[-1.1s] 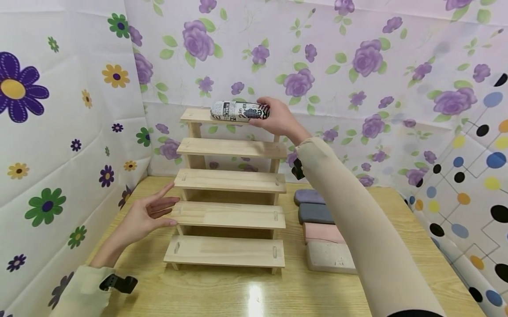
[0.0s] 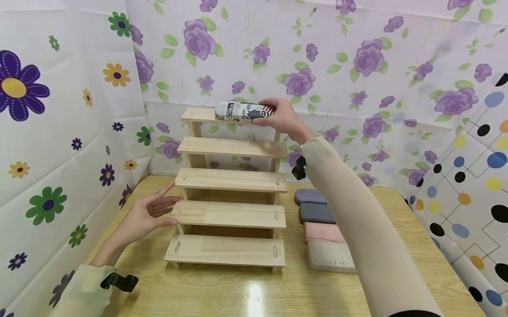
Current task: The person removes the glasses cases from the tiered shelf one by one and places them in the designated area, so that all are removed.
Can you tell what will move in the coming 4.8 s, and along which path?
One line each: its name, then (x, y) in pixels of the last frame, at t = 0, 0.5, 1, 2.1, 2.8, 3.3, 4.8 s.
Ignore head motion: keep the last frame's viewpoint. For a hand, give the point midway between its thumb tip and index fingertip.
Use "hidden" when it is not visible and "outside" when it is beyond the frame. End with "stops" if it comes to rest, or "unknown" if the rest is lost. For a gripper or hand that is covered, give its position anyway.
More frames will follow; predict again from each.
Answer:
newspaper-print glasses case: (245, 112) (249, 113) (254, 118) (284, 154) (312, 178) (330, 198) (388, 227)
right hand: (253, 114) (258, 116) (265, 120) (294, 154) (322, 178) (340, 196) (394, 226)

